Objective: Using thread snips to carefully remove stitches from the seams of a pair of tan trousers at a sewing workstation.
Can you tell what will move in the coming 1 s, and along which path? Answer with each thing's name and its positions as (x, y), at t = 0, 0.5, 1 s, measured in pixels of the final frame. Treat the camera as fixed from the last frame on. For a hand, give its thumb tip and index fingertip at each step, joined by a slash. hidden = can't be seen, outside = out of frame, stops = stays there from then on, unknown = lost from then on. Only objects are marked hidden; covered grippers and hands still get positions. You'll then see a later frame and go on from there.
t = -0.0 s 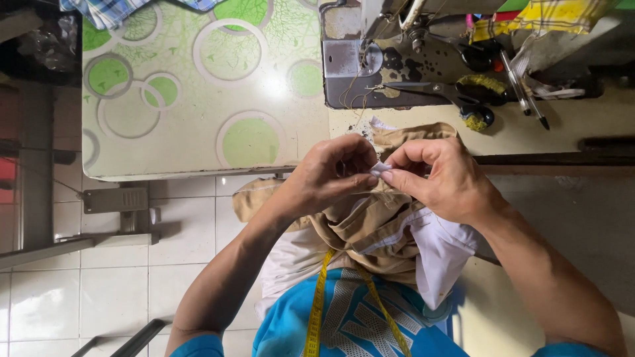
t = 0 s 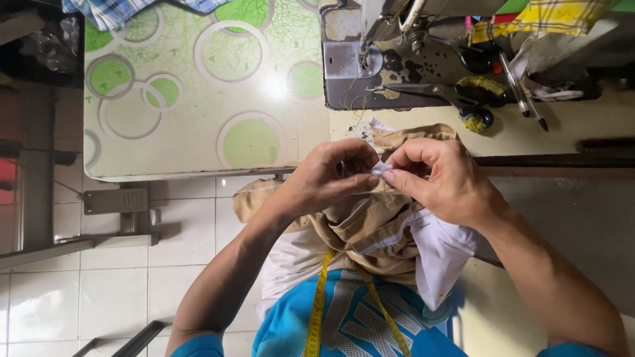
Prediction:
tan trousers with white pocket lining: (367, 218) (370, 222) (171, 161)
left hand: (378, 183)/(378, 173) (324, 205)/(329, 178) (137, 101)/(178, 69)
right hand: (387, 173)/(387, 176) (331, 192)/(331, 195) (229, 41)/(229, 29)

